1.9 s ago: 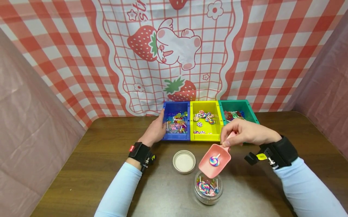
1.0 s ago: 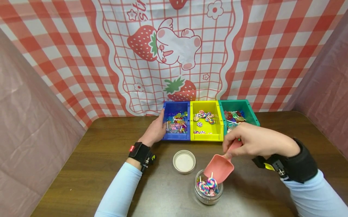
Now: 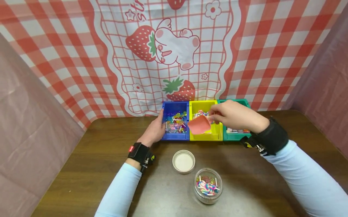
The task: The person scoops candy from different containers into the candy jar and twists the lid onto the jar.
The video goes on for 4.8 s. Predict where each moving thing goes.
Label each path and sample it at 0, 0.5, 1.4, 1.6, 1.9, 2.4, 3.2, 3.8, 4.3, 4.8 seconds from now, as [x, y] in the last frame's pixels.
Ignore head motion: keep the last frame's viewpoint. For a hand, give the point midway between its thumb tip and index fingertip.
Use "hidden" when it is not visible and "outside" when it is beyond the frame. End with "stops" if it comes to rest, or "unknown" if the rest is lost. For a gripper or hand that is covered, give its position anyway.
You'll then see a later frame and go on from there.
pink plastic scoop: [200, 125] [179, 110] [178, 118] [179, 121] [179, 122] [172, 120] [173, 117] stops
right hand: [212, 120] [185, 109] [182, 112] [183, 113] [188, 115] [181, 120] [182, 114] [184, 112] [182, 113] [185, 113]

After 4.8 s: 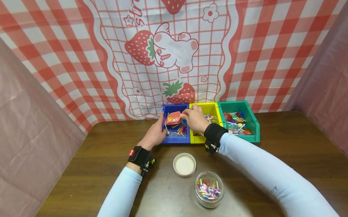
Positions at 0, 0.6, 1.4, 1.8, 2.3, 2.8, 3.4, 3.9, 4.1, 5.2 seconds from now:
pink plastic scoop: [174, 118] [176, 115] [185, 105] [194, 108] [213, 128] [216, 149] [221, 178] [222, 179] [222, 179] [216, 146]
right hand: [185, 115] [188, 114] [199, 107] [210, 110] [231, 129] unknown

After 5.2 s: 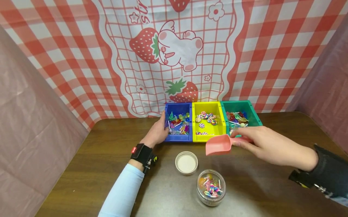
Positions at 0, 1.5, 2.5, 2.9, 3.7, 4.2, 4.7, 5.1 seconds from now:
pink plastic scoop: [220, 145] hidden [183, 121] [181, 119] [179, 118] stops
right hand: [233, 143] [181, 116] [189, 114] [188, 117] [188, 115] [187, 115] [186, 114] [184, 116]

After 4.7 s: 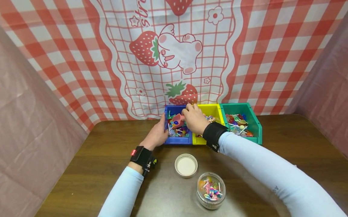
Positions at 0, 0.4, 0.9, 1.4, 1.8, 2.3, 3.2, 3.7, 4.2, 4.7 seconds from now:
pink plastic scoop: [179, 120] [178, 120] [177, 119] [177, 119] [178, 116] [181, 114] [191, 105] [208, 126] [227, 153] [229, 173]
right hand: [186, 116] [184, 119] [184, 116] [186, 116] [190, 114] [195, 113] [206, 109] [226, 125] [245, 150] [247, 166]

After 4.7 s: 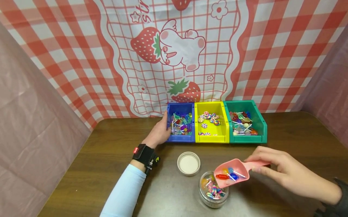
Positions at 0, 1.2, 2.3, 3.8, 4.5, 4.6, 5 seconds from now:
pink plastic scoop: [233, 172] [235, 172] [188, 119] [180, 120] [177, 119] [177, 119] [180, 120]
right hand: [251, 166] [252, 165] [195, 116] [188, 115] [185, 123] [186, 123] [191, 120]

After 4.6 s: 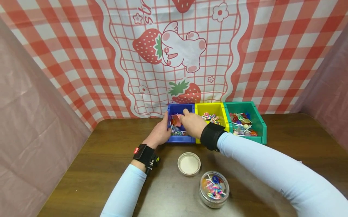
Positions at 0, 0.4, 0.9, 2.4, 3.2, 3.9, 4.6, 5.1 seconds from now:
pink plastic scoop: [177, 120] [181, 120] [178, 121] [179, 118] [182, 117] [187, 111] [200, 114] [217, 136]
right hand: [187, 124] [191, 121] [190, 122] [187, 117] [194, 117] [201, 114] [215, 119] [235, 138]

